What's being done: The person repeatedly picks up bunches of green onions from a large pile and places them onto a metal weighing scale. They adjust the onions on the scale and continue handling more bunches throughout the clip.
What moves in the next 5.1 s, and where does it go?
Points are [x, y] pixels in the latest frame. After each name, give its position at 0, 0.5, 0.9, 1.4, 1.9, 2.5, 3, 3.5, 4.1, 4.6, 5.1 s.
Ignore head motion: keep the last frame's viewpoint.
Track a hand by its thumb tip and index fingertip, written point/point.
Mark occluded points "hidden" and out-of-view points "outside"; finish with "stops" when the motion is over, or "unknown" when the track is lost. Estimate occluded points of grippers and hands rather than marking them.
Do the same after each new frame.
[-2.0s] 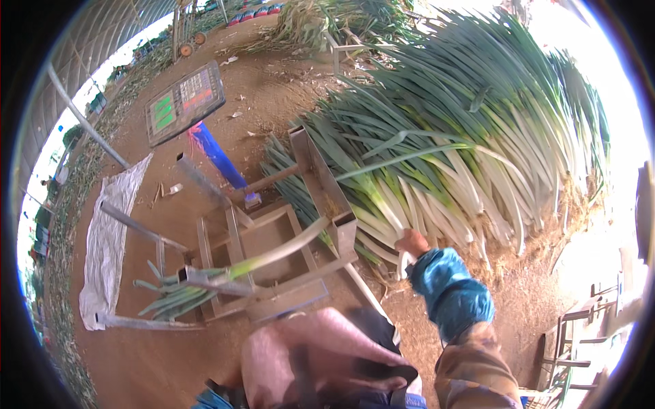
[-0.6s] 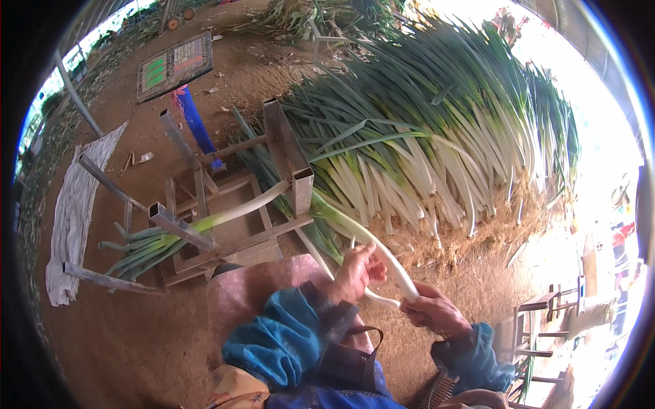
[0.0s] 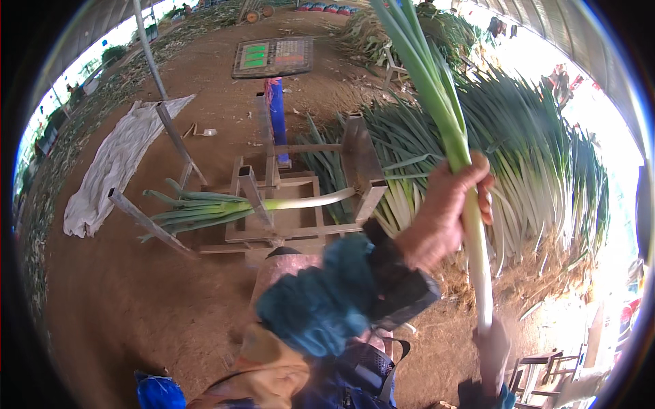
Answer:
green onion with curved white stalk: [457, 153] [246, 177] [262, 187] [279, 207] [271, 208] stops
green onion with straight white stalk: [356, 226] [356, 226] [356, 226] [356, 226] [346, 258] [386, 215] [435, 222] [230, 98] [256, 198] [260, 206] [254, 208]
left hand: [484, 159]/[480, 166] [223, 172]/[225, 173] [256, 200]/[254, 188] [248, 211]/[245, 207] [246, 213]/[244, 208] [212, 164]/[214, 154] [461, 245]/[459, 250] [273, 124]/[279, 117] [249, 200]/[244, 194] [240, 210]/[236, 200] [239, 211]/[234, 198]
right hand: [478, 332]/[484, 317] [337, 174]/[334, 170] [340, 193]/[339, 194] [384, 251]/[389, 243] [361, 299]/[366, 295] [439, 281]/[434, 274] [491, 353]/[488, 347] [386, 191]/[382, 173] [331, 200]/[333, 201] [385, 223]/[393, 209] [397, 229]/[409, 219]

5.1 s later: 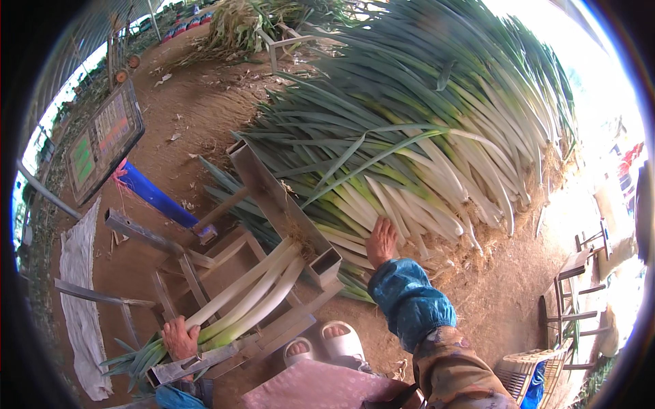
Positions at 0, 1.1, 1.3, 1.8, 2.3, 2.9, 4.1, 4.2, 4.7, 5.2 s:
pair of long green onions: [345, 196] [333, 199] [336, 205] [345, 210] [401, 258] [492, 370] hidden [75, 334] [166, 295] [178, 286]
left hand: [196, 330]/[182, 319] [198, 329]/[183, 319] [198, 329]/[184, 319] [194, 327]/[181, 316] [180, 404]/[172, 384] [441, 292]/[437, 283] unknown
right hand: [371, 235]/[380, 217] [364, 243]/[369, 229] [368, 261]/[374, 241] [399, 287]/[391, 277] [441, 313]/[425, 305] [525, 383]/[521, 349] [448, 359]/[452, 322] [255, 271]/[214, 249] [271, 218]/[269, 215] [239, 235]/[240, 229]

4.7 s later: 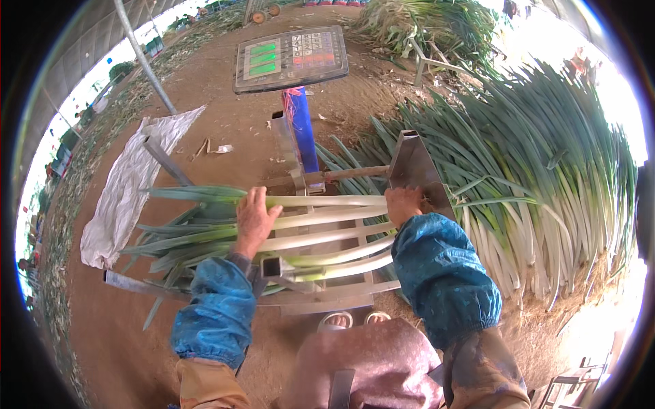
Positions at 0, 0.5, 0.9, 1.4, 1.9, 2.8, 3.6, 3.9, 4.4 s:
pair of long green onions: [274, 212] [286, 213] [287, 214] [288, 228] [288, 235] stops
pair of thick green onions: hidden hidden hidden hidden hidden [431, 222] [424, 213] [412, 215] [411, 216]
left hand: [277, 208]/[262, 188] [285, 213]/[275, 202] [286, 212]/[275, 207] [296, 227]/[284, 221] [292, 230]/[283, 230] [276, 225]/[268, 227] stops
right hand: [393, 201]/[390, 198] [361, 200]/[363, 195] [355, 203]/[363, 198] [365, 221]/[370, 221] [361, 234]/[366, 229] [442, 264]/[451, 252] [432, 240]/[434, 233] [421, 257]/[428, 243] [430, 272]/[440, 265]

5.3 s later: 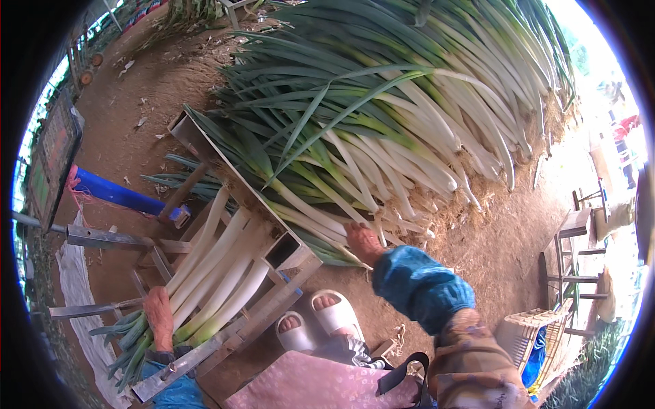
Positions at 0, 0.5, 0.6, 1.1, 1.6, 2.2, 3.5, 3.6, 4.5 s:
pair of long green onions: [178, 286] [177, 290] [177, 290] [176, 289] [171, 293] [165, 305] stops
pair of thick green onions: [280, 194] [291, 201] [306, 208] [310, 205] [308, 207] [302, 214] [374, 287] [401, 303] hidden
left hand: [162, 290]/[163, 293] [162, 291]/[163, 293] [162, 291]/[163, 292] [163, 289]/[164, 292] [160, 289]/[154, 281] outside/[179, 405] [394, 263]/[396, 262] [393, 258]/[394, 253] unknown
right hand: [350, 237]/[347, 231] [359, 246]/[362, 231] [379, 253]/[381, 233] [378, 254]/[381, 242] [381, 269]/[372, 262] [382, 287]/[376, 276] [504, 378]/[480, 349] [522, 398]/[508, 361] outside

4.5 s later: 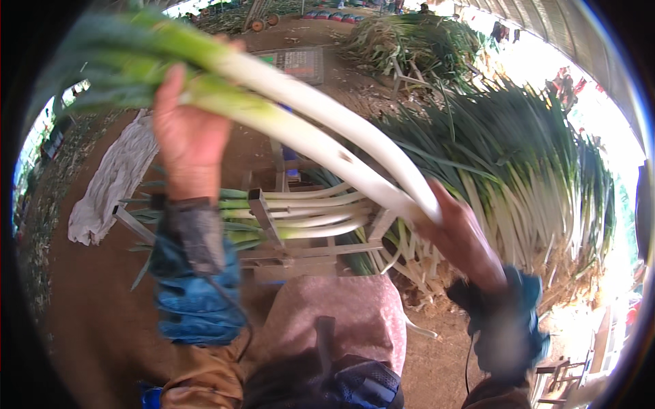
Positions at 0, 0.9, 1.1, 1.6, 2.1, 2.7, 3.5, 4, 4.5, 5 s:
pair of thick green onions: [241, 87] [270, 185] [268, 183] [274, 178] [276, 185] [272, 187] [266, 185] stops
thin green onion: hidden hidden hidden hidden hidden [413, 176] [413, 197] stops
left hand: [172, 77]/[204, 42] [279, 186]/[270, 179] [278, 183]/[269, 178] [271, 181]/[262, 178] [276, 186]/[269, 182] [268, 189]/[268, 176] [300, 278]/[297, 261] [301, 279]/[302, 265] [302, 279]/[305, 265] [307, 274]/[307, 263]
right hand: [420, 227]/[417, 189] [354, 190]/[354, 185] [332, 178]/[327, 176] [322, 170]/[318, 166] [325, 183]/[329, 183] [310, 191]/[314, 169] [392, 258]/[398, 255] [401, 244]/[407, 244] [424, 255]/[434, 251] [402, 253]/[416, 252]

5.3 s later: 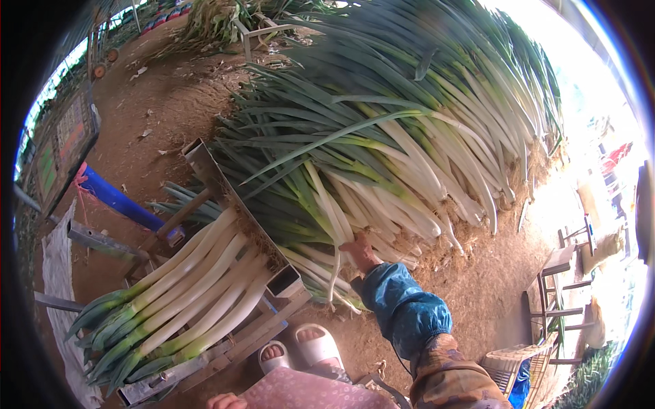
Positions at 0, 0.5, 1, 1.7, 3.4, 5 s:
small bunch of green onions: [374, 155] [374, 155] [374, 155] [395, 138] [380, 194] [371, 202]
left hand: outside/[242, 402] outside/[250, 399] outside/[260, 400] [261, 408]/[257, 395] [416, 288]/[417, 290] [399, 327]/[392, 327]
right hand: [341, 246]/[348, 238] [358, 272]/[357, 248] [362, 260]/[364, 253] [430, 188]/[431, 178] [408, 340]/[400, 329] [396, 315]/[382, 320]

